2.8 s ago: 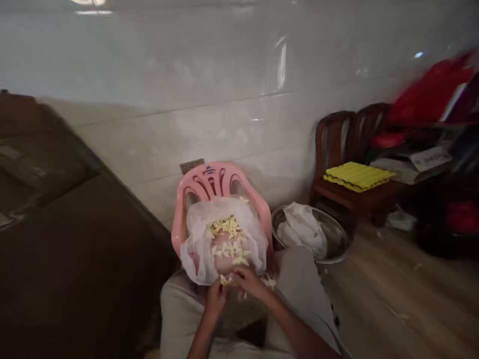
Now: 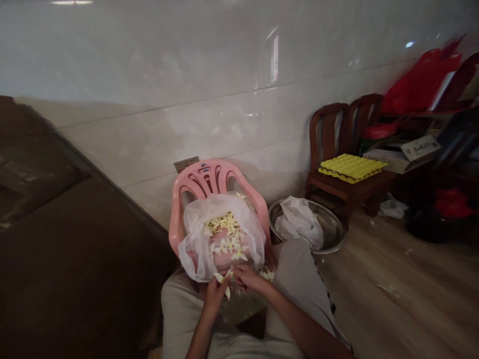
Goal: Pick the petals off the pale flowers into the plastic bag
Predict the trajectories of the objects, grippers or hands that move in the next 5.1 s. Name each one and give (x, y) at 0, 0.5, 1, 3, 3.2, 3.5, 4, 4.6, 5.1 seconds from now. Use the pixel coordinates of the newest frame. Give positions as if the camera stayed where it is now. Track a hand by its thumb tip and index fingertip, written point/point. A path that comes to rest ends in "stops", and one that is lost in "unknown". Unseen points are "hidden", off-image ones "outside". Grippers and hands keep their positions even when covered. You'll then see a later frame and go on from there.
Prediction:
left hand: (231, 273)/(230, 272) (227, 272)/(228, 274) (223, 272)/(223, 276) (233, 280)/(239, 277) (234, 279)/(239, 277) (233, 277)/(236, 279) (237, 277)/(237, 284) (229, 274)/(232, 283) (234, 275)/(235, 286)

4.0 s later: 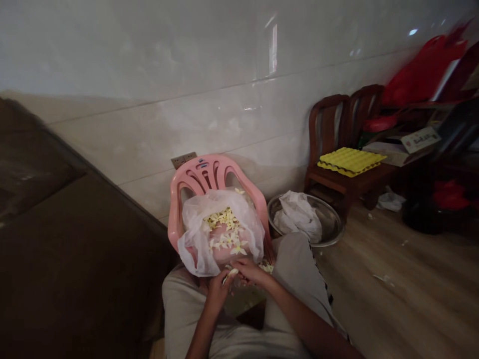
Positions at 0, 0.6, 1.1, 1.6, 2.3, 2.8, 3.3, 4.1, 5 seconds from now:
small bunch of pale flowers: (231, 273) (229, 276) (231, 278) (232, 278) (219, 271) (220, 270) (219, 267) (227, 270) (225, 272)
left hand: (236, 271)/(237, 278) (228, 268)/(231, 277) (233, 269)/(234, 280) (232, 270)/(234, 278) (223, 267)/(219, 269) unknown
right hand: (230, 261)/(234, 272) (228, 263)/(227, 267) (230, 269)/(231, 276) (231, 266)/(233, 271) (226, 281)/(221, 272) (226, 273)/(226, 277) (227, 265)/(230, 273) (232, 265)/(236, 271) (228, 262)/(235, 273)

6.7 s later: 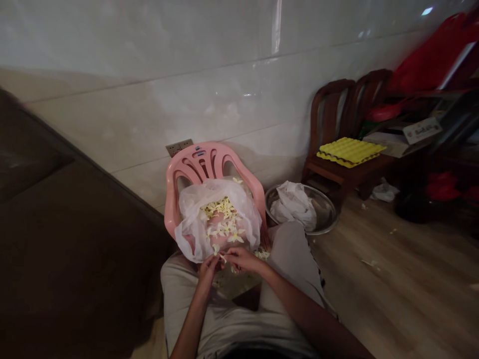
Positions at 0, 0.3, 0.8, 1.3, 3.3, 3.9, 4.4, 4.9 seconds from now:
right hand: (223, 256)/(227, 262) (222, 254)/(228, 263) (222, 256)/(227, 265) (223, 256)/(228, 266) (231, 252)/(235, 257) (228, 250)/(228, 250) (222, 258)/(226, 261) (223, 258)/(225, 261)

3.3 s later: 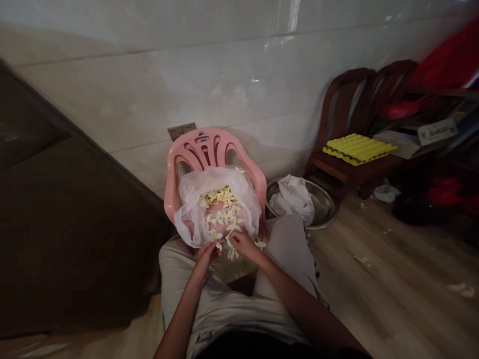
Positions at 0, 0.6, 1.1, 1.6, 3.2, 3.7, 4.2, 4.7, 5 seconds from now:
left hand: (219, 239)/(221, 241) (219, 239)/(220, 242) (221, 242)/(223, 245) (222, 243)/(223, 245) (225, 245)/(225, 251) (222, 242)/(223, 247) (211, 239)/(214, 241) unknown
right hand: (229, 240)/(233, 245) (226, 238)/(226, 238) (220, 245)/(224, 248) (221, 245)/(223, 248) (226, 243)/(227, 245) (223, 244)/(227, 244) (231, 236)/(235, 236) (225, 238)/(224, 240) (222, 240)/(222, 243)

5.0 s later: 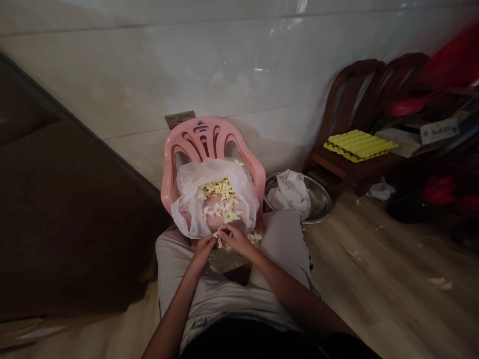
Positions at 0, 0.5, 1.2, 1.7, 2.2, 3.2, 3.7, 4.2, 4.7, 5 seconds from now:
small bunch of pale flowers: (218, 237) (212, 234) (214, 233) (216, 234) (216, 235) (209, 234) (216, 228) (215, 228) (215, 230) (218, 232)
left hand: (220, 235)/(220, 239) (214, 231)/(216, 232) (218, 233)/(220, 233) (219, 234)/(221, 232) (220, 235)/(221, 236) (211, 230)/(212, 231) (217, 231)/(218, 234) (216, 231)/(217, 236) (218, 233)/(217, 239) (220, 235)/(220, 240)
right hand: (219, 232)/(219, 234) (232, 220)/(232, 226) (217, 236)/(220, 239) (217, 236)/(221, 239) (220, 238)/(220, 242) (231, 224)/(231, 227) (221, 232)/(221, 232) (219, 234)/(220, 231) (217, 236)/(218, 236) (218, 234)/(221, 238)

